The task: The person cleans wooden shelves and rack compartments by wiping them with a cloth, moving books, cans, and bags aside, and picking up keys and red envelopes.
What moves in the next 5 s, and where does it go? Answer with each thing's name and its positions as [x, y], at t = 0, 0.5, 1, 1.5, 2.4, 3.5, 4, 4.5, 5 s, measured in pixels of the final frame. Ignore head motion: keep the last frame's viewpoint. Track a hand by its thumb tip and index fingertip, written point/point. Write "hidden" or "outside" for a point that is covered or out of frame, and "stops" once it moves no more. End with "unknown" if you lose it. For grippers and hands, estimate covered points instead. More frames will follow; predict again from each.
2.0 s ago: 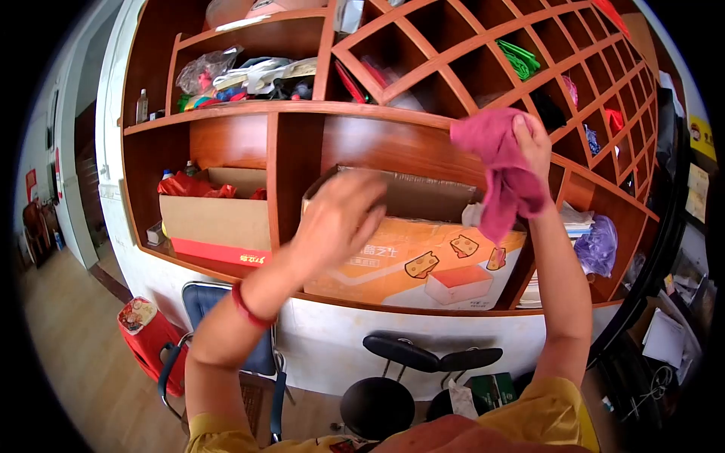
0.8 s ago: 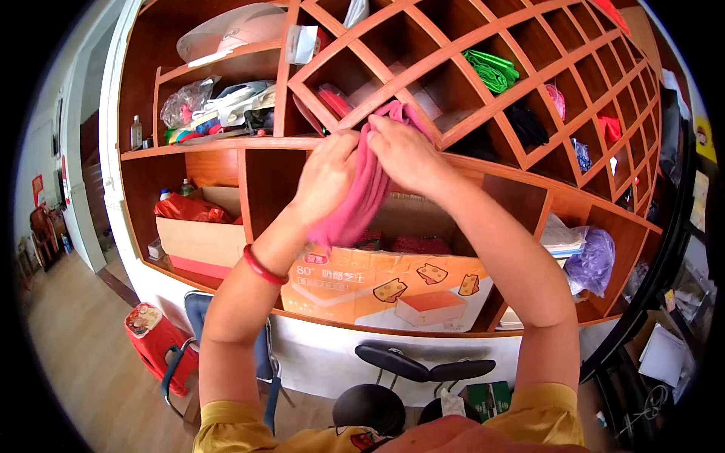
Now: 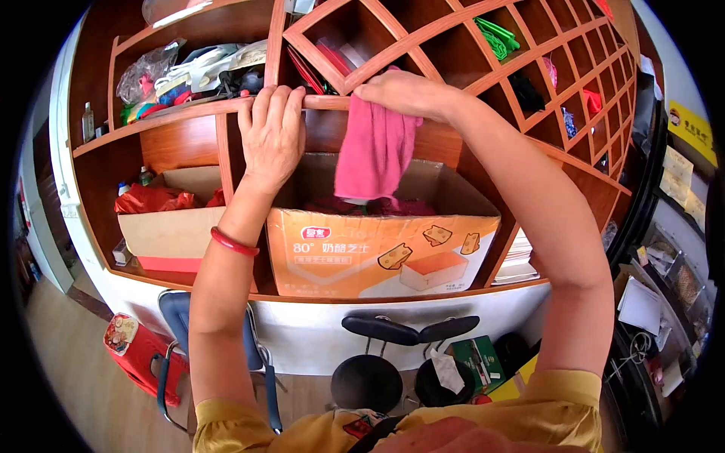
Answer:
pink cleaning cloth: [376, 145] [401, 54] [421, 39] [415, 80] [449, 100] [455, 120] stops
left hand: [293, 116]/[301, 86] [294, 105]/[297, 92] [290, 105]/[296, 91] [290, 105]/[298, 89] [289, 105]/[295, 91] [289, 81]/[312, 66] [299, 88]/[316, 77] [296, 81]/[303, 74] [298, 77]/[299, 75]
right hand: [359, 94]/[360, 102] [400, 4]/[398, 7] [400, 39]/[404, 43] [404, 14]/[406, 16] [415, 74]/[419, 81] [435, 60]/[435, 60] [429, 55]/[434, 61] stops

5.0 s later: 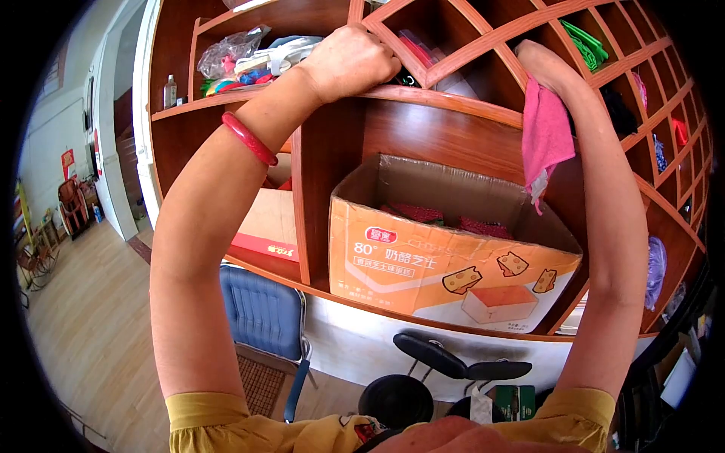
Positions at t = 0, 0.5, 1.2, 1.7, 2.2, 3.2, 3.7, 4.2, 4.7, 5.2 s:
keys on a green carabiner: hidden hidden hidden hidden hidden hidden hidden [374, 70] [419, 96] [406, 122]
left hand: [378, 66]/[378, 63] [367, 66]/[384, 57] [382, 74]/[391, 66] [370, 70]/[374, 65] [355, 63]/[356, 57] [340, 71]/[338, 65] [338, 67]/[339, 62] [321, 54]/[317, 48] [325, 52]/[333, 36] [306, 76]/[307, 53]
right hand: [518, 61]/[524, 70] [517, 61]/[521, 69] [514, 57]/[517, 59] [514, 45]/[521, 48] [423, 74]/[424, 64] [395, 76]/[394, 67] [402, 72]/[415, 73] [373, 37]/[374, 42] [442, 40]/[432, 52] [425, 58]/[412, 70]

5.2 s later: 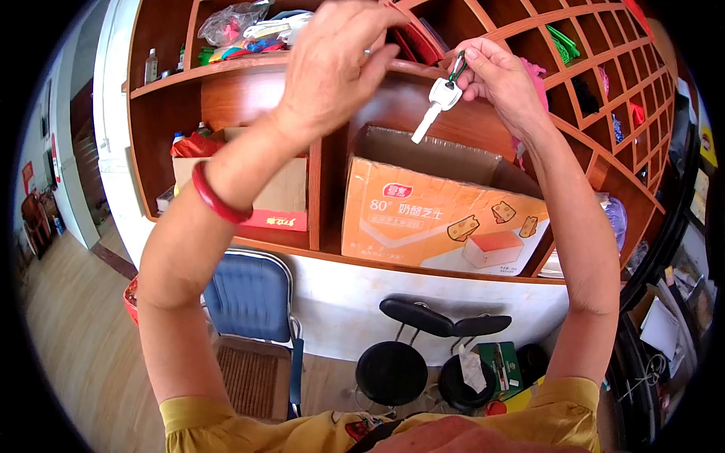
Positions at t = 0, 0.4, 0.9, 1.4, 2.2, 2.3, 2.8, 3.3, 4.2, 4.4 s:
keys on a green carabiner: [444, 94] [421, 137] [392, 207] [300, 288] [285, 306] [284, 315] [284, 317] [311, 299] [232, 354] [226, 370]
red and cream envelope with calligraphy: hidden hidden hidden [413, 34] [413, 34] [413, 34] [420, 20] [346, 252] [263, 322] [250, 332]
left hand: [390, 46]/[402, 29] [423, 161]/[411, 145] [387, 225]/[403, 207] [291, 300]/[311, 275] [270, 290]/[285, 289] [260, 282]/[278, 279] [245, 281]/[274, 277] [290, 247]/[315, 227] [183, 352]/[200, 316] [180, 371]/[193, 334]
right hand: [465, 49]/[452, 56] [425, 86]/[413, 87] [385, 147]/[379, 151] [291, 237]/[286, 234] [338, 170]/[334, 160] [410, 87]/[412, 75] [421, 41]/[425, 36] [397, 251]/[369, 247] [300, 302]/[275, 306] [292, 314]/[266, 320]

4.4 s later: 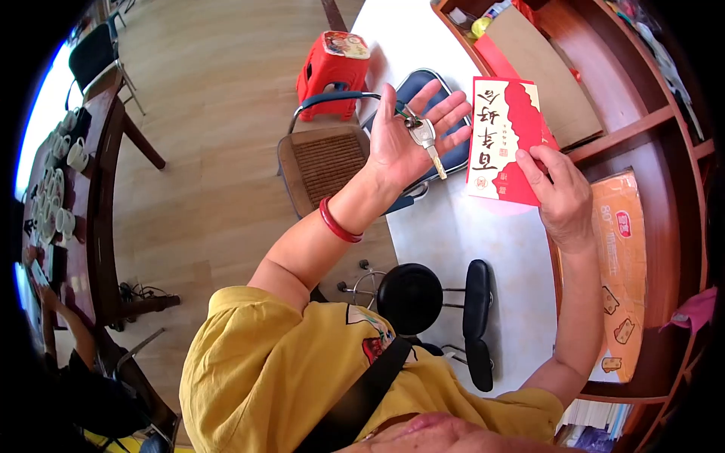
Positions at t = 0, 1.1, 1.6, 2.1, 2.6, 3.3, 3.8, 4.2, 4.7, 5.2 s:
keys on a green carabiner: [423, 133] [421, 165] [419, 179] hidden hidden hidden hidden hidden hidden hidden
red and cream envelope with calligraphy: [507, 142] [473, 163] [467, 173] [458, 182] [480, 188] [478, 165] [473, 180] [484, 186] [508, 207] [507, 198]
left hand: [388, 85]/[444, 84] [382, 111]/[444, 118] [391, 123]/[449, 134] [418, 152]/[431, 154] [467, 173]/[477, 172] [470, 149]/[481, 157] [467, 165]/[477, 175] [480, 170]/[488, 180] [507, 189]/[513, 203] [506, 182]/[512, 195]
right hand: [539, 177]/[528, 153] [498, 194]/[490, 175] [492, 202]/[485, 183] [492, 216]/[483, 196] [672, 180]/[675, 169] [701, 166]/[698, 175] [696, 178]/[694, 182] unknown

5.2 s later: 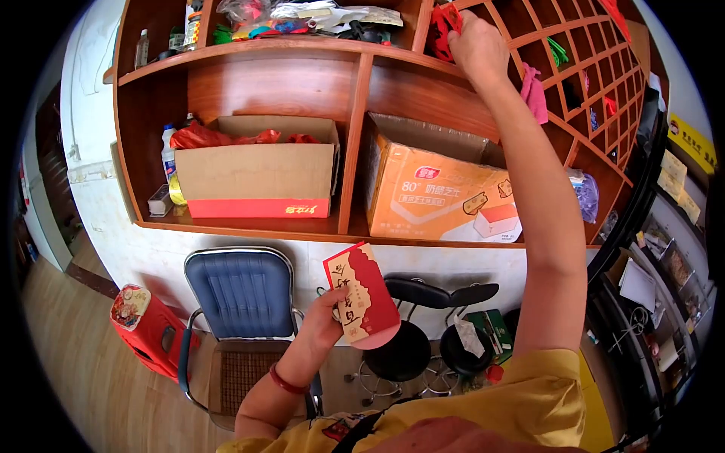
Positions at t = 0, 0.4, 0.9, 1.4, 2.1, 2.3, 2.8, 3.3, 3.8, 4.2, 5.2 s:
pink cleaning cloth: [534, 94] [534, 94] [534, 94] [534, 94] [534, 94] [534, 94] [534, 94] [544, 126] [464, 58] [445, 92] [451, 85]
red and cream envelope with calligraphy: [361, 296] [374, 279] [389, 326] [384, 328] [378, 330] [384, 325] [400, 332] [379, 338] [365, 339] [351, 336] [357, 352]
plain red envelope: [446, 23] [467, 143] [376, 269] [364, 275] [371, 280] [376, 272] hidden hidden hidden hidden hidden
plain red envelope: hidden hidden hidden hidden [449, 37] [419, 131] [387, 279] [367, 292] [351, 295] [336, 294] [351, 311]
left hand: [346, 289]/[356, 283] [351, 269]/[365, 263] [368, 269]/[374, 261] [350, 274]/[357, 268] [358, 278]/[365, 270] [356, 265]/[365, 258] [385, 279]/[383, 265] [364, 292]/[366, 281] [348, 295]/[351, 285] [330, 293]/[335, 285] [345, 309]/[354, 304]
right hand: [454, 30]/[463, 21] [502, 195]/[497, 173] [402, 313]/[395, 302] [440, 51]/[429, 45] [463, 62]/[459, 47] [460, 205]/[446, 180] [477, 202]/[474, 184] [562, 96]/[553, 89] [513, 38]/[513, 38] [438, 26]/[433, 42] [388, 30]/[398, 35]

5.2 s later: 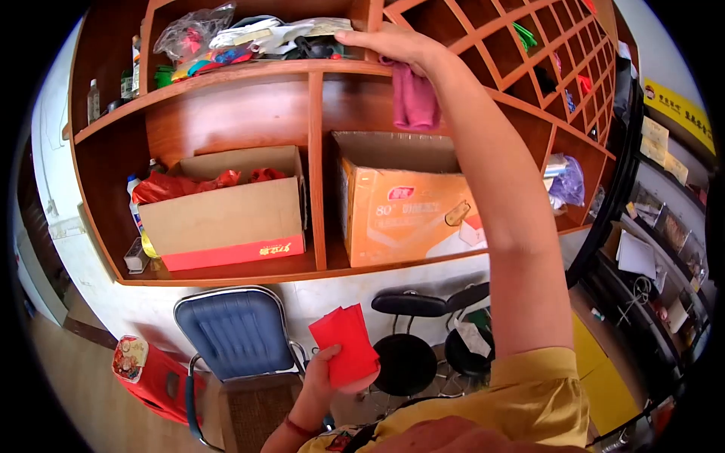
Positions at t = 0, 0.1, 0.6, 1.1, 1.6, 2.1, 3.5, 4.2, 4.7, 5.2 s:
pink cleaning cloth: [413, 93] [411, 95] [425, 99] [410, 93] [410, 93] [410, 93] [410, 93] [398, 87] [492, 96] [428, 43]
red and cream envelope with calligraphy: [358, 385] [362, 389] [347, 398] [363, 384] [376, 391] [391, 397] [405, 372] [397, 376] [381, 379] hidden
plain red envelope: [344, 345] [349, 348] [332, 358] [343, 343] [354, 350] [367, 350] [377, 358] [372, 349] [358, 348] [339, 338]
red envelope in clear plastic sleeve: hidden hidden hidden hidden [404, 30] [434, 23] [354, 323] [363, 332] [352, 337] [335, 332]
left hand: [338, 345]/[347, 337] [342, 349]/[350, 340] [329, 360]/[336, 348] [340, 344]/[342, 331] [351, 350]/[353, 339] [363, 353]/[363, 339] [348, 331]/[346, 319] [357, 338]/[357, 325] [346, 342]/[345, 327] [328, 335]/[329, 322]
right hand: [334, 41]/[348, 45] [335, 47]/[359, 49] [352, 58]/[378, 53] [413, 24]/[419, 19] [424, 31]/[414, 22] [446, 13]/[443, 11] [405, 335]/[383, 328] [403, 92]/[413, 63] [511, 73]/[491, 66] [408, 26]/[407, 30]

